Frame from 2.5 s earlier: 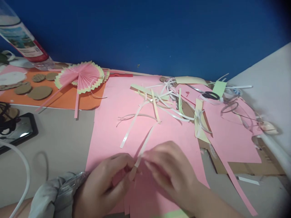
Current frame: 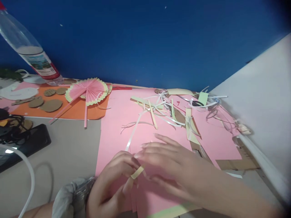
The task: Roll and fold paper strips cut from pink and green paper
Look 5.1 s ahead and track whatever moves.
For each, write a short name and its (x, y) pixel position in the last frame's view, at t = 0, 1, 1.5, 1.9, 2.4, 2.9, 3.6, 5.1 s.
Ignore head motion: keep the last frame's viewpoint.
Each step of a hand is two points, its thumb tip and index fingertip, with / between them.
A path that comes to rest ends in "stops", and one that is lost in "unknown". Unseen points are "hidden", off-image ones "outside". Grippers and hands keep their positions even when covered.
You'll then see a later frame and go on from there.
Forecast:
pale yellow-green paper strip: (139, 172) (146, 163) (135, 161) (142, 161) (138, 158) (136, 158) stops
pink paper sheet with green edge: (164, 191) (168, 185) (172, 193) (167, 191) (167, 191) (164, 189) stops
left hand: (135, 181)/(141, 188) (149, 201)/(157, 184) outside/(166, 204) (151, 205)/(159, 188) outside/(149, 184) (143, 207)/(147, 180) (144, 206)/(148, 180) (143, 205)/(148, 179)
right hand: (153, 179)/(136, 161) (150, 157)/(153, 169) (140, 158)/(147, 169) (146, 157)/(147, 168) (142, 155)/(149, 166) (142, 156)/(149, 164) (140, 157)/(146, 166) (140, 157)/(146, 165)

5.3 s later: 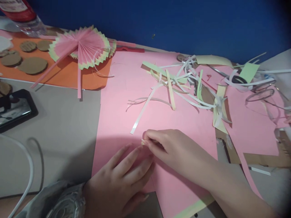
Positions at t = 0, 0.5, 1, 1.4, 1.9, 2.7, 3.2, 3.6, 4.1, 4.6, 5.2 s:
left hand: (149, 190)/(156, 164) (149, 191)/(156, 165) (149, 191)/(157, 165) (149, 192)/(156, 165) (148, 190)/(157, 165) (148, 190)/(156, 166) (148, 189)/(154, 163) (147, 186)/(152, 162) (141, 179)/(142, 148) (140, 175)/(142, 148) (138, 172)/(141, 150)

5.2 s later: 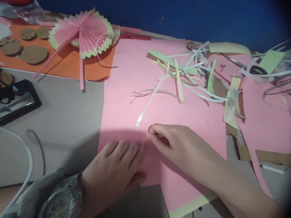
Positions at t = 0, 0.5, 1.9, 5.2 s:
pale yellow-green paper strip: (148, 134) (148, 135) (157, 139) (168, 131)
right hand: (154, 136)/(163, 144) (154, 136)/(163, 145) (152, 125)/(171, 142) unknown

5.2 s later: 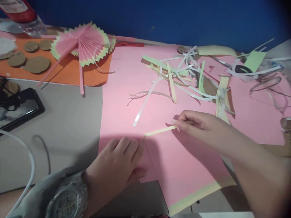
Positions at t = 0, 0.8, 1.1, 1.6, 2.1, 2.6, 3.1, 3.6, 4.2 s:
left hand: (143, 164)/(142, 140) (141, 165)/(144, 141) (142, 167)/(142, 143) (142, 168)/(142, 141) (141, 167)/(143, 145) (141, 166)/(143, 141) (141, 165)/(143, 142) (142, 161)/(144, 142) (146, 164)/(146, 149)

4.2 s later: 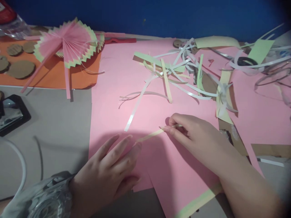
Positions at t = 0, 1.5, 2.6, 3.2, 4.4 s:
left hand: (139, 172)/(139, 154) (140, 172)/(139, 154) (139, 173)/(139, 156) (155, 186)/(153, 137) (160, 183)/(156, 135)

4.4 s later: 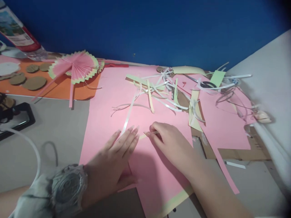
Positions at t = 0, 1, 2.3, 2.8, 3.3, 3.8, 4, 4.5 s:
pale yellow-green paper strip: (144, 136) (155, 133) (158, 132) (155, 132) (132, 144) (147, 140) stops
pink paper sheet with green edge: (159, 170) (159, 170) (159, 170) (159, 170) (153, 175) (156, 171) stops
right hand: (150, 131)/(158, 139) (169, 119)/(169, 130) unknown

